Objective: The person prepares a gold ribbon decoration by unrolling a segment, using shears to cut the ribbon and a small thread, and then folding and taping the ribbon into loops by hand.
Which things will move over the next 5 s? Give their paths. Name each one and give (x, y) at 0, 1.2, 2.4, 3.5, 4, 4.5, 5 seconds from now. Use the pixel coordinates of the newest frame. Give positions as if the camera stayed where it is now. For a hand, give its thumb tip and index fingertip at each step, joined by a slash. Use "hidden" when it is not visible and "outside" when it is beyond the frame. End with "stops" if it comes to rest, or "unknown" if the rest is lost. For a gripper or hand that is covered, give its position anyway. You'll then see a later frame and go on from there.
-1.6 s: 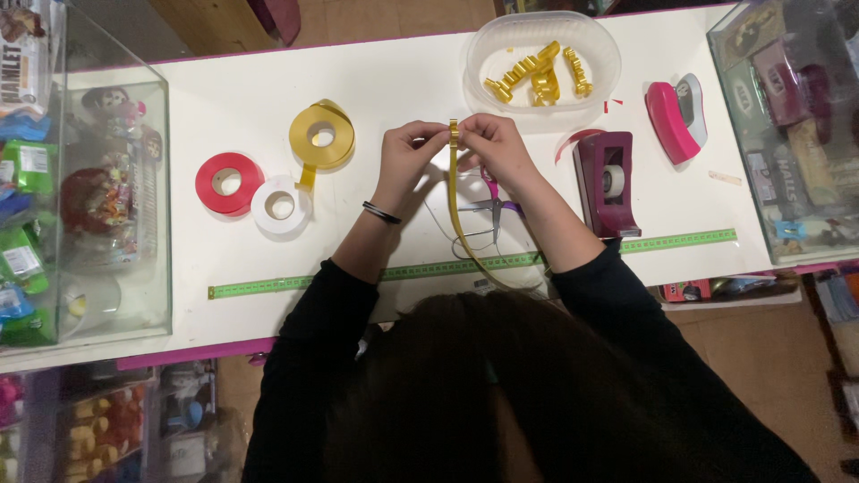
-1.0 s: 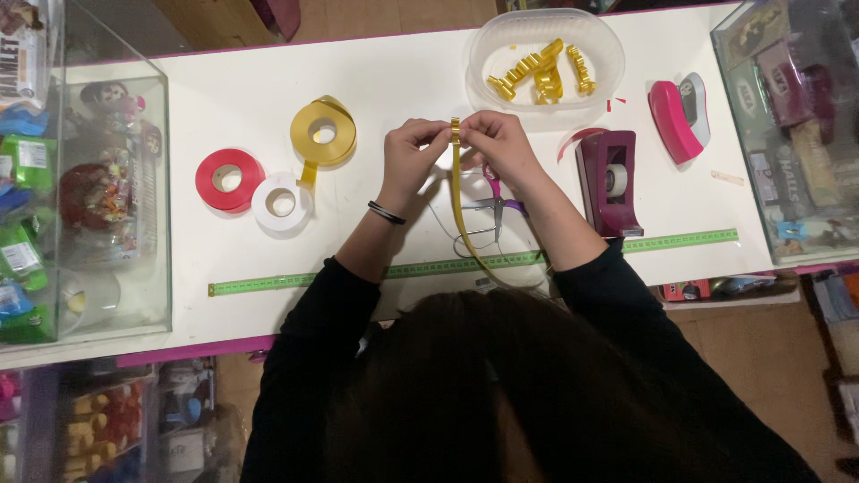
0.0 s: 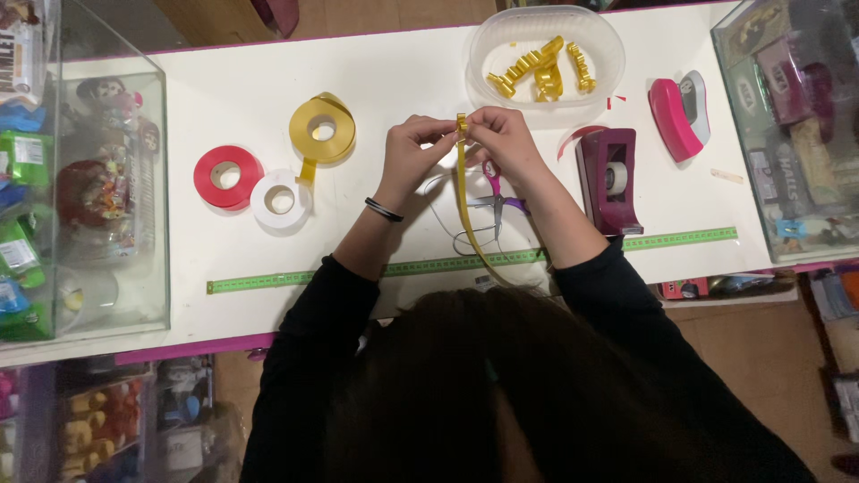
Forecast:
right hand: (462, 127)/(461, 130) (460, 129)/(458, 130) (459, 130)/(458, 131) (459, 128)/(458, 124) (461, 128)/(471, 113) (463, 134)/(467, 118) (460, 129)/(474, 114)

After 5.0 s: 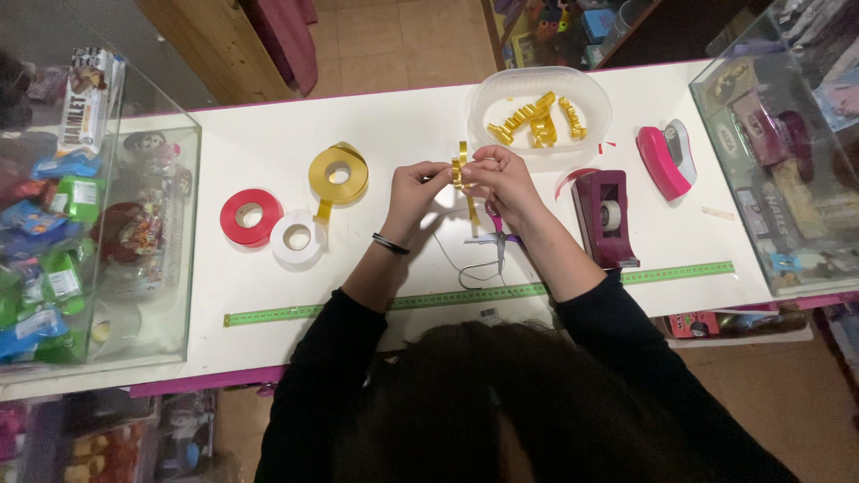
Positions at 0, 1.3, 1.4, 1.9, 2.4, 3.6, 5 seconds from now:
left hand: (456, 172)/(458, 166) (465, 182)/(462, 175) (467, 185)/(465, 178) (470, 187)/(468, 179) (461, 175)/(460, 170) stops
right hand: (463, 171)/(475, 158) (466, 184)/(478, 174) (467, 183)/(478, 175) (472, 162)/(479, 145) (463, 170)/(462, 158) (459, 173)/(463, 164) (458, 175)/(467, 167)

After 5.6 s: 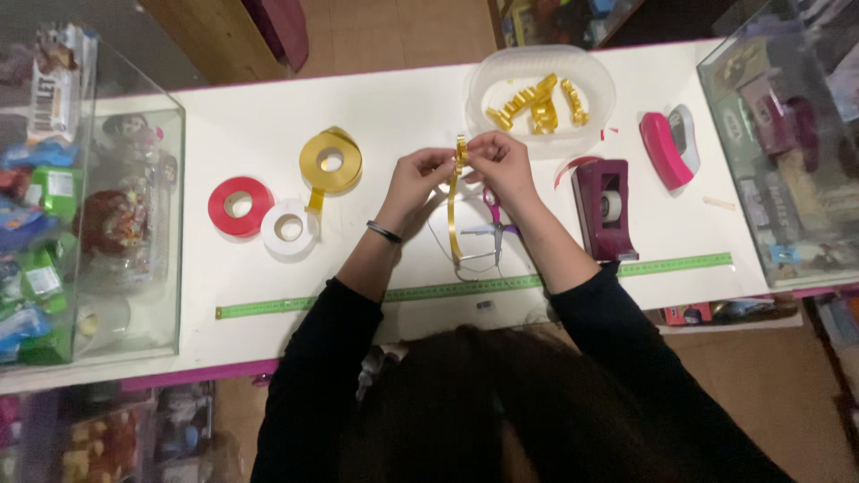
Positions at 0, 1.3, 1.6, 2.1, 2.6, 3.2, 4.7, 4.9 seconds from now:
narrow gold ribbon strip: (458, 166) (532, 123) (482, 135) (454, 168) (471, 166) (469, 159) (486, 147) (482, 150)
left hand: (458, 162)/(455, 150) (415, 161)/(417, 157) (456, 192)/(452, 179) (455, 160)/(465, 150) (445, 170)/(455, 148) (453, 168)/(463, 153) (483, 170)/(486, 162) (482, 169)/(484, 161)
right hand: (462, 156)/(469, 146) (544, 115)/(547, 108) (512, 119)/(519, 107) (462, 163)/(460, 150) (471, 161)/(467, 155) (477, 173)/(477, 154) (490, 127)/(487, 121) (485, 130)/(485, 129)

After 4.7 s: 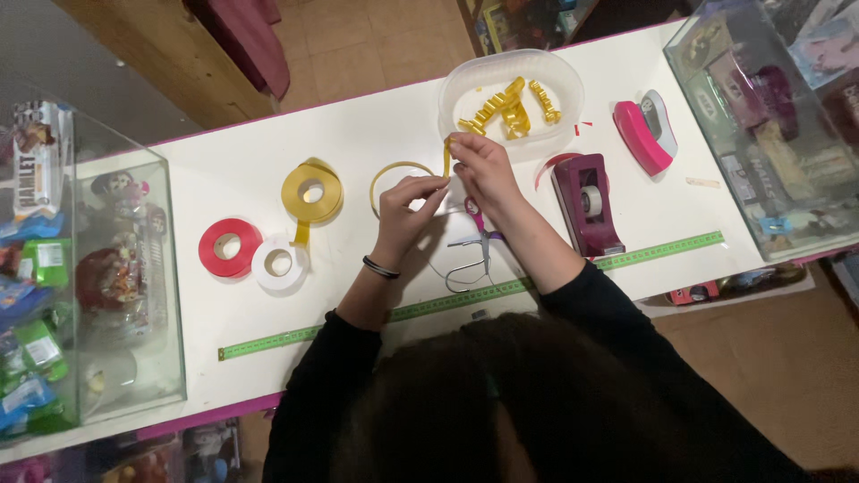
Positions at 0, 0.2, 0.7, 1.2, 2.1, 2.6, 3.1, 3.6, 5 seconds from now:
narrow gold ribbon strip: (446, 168) (443, 170) (423, 180) (421, 187) (422, 187) (414, 179) (420, 181) (422, 179) (430, 185)
left hand: (446, 190)/(447, 183) (445, 189)/(445, 182) (424, 181)/(424, 181) (419, 182)/(422, 185) (421, 184)/(424, 186) (410, 173)/(412, 172) (417, 175)/(416, 174) (419, 179)/(418, 177) (431, 190)/(433, 186)
right hand: (448, 146)/(445, 141) (443, 150)/(444, 149) (426, 171)/(426, 168) (423, 179)/(423, 175) (427, 182)/(422, 186) (425, 175)/(424, 176) (422, 183)/(421, 182) (425, 179)/(422, 179) (426, 176)/(425, 173)

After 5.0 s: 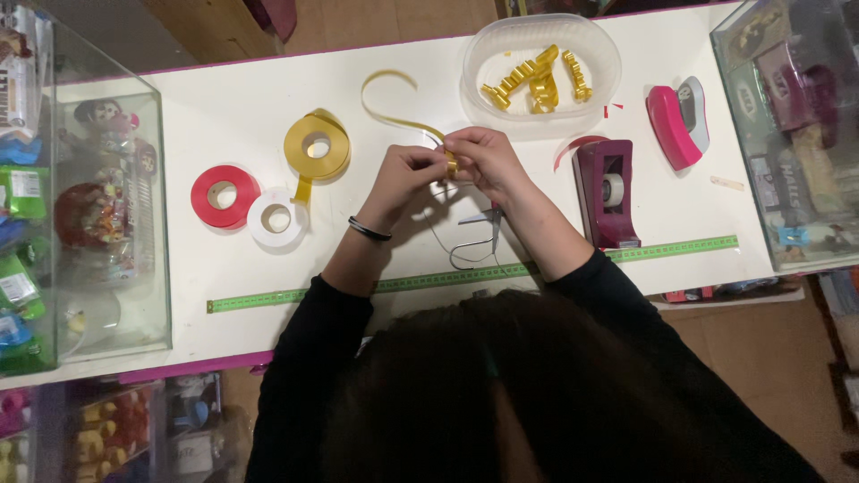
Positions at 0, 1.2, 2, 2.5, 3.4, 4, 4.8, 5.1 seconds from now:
left hand: (450, 162)/(452, 157) (455, 167)/(457, 165) (437, 150)/(440, 146) (437, 151)/(442, 145) (438, 147)/(442, 143) (438, 149)/(440, 145) (443, 147)/(444, 141) (445, 152)/(446, 148)
right hand: (445, 145)/(444, 142) (447, 141)/(463, 129) (442, 148)/(467, 137) (445, 143)/(477, 132) (446, 146)/(475, 134) (445, 146)/(474, 133) (446, 149)/(473, 135) (454, 136)/(464, 124)

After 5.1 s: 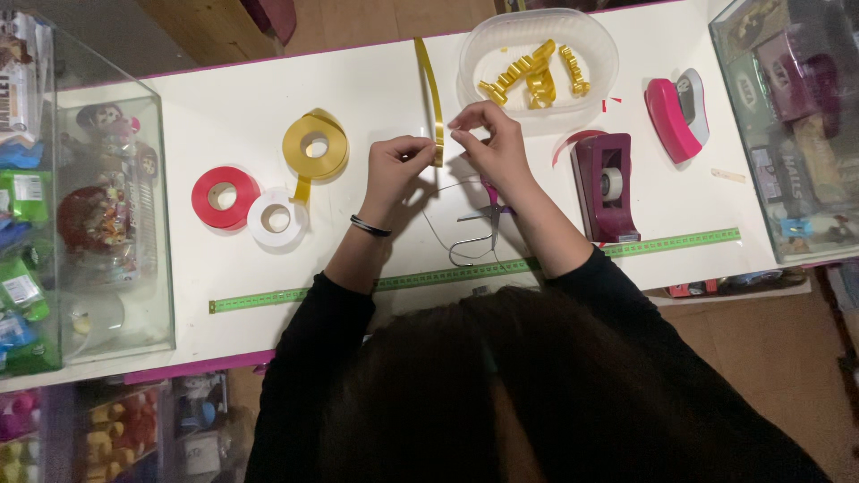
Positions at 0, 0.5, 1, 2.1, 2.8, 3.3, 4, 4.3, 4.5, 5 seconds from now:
narrow gold ribbon strip: (439, 140) (438, 146) (433, 147) (437, 144) (435, 145) (448, 157) (440, 144) (427, 136) stops
left hand: (441, 150)/(441, 146) (438, 147)/(439, 145) (431, 143)/(432, 140) (436, 146)/(437, 143) (435, 146)/(437, 144) (449, 157)/(450, 155) (443, 150)/(444, 148) (428, 135)/(429, 131) stops
right hand: (449, 135)/(459, 122) (443, 143)/(442, 133) (438, 143)/(440, 135) (440, 145)/(441, 139) (435, 142)/(430, 155) (444, 138)/(440, 138) (442, 154)/(441, 142) (430, 161)/(429, 153) (435, 161)/(433, 140) (440, 162)/(436, 135)

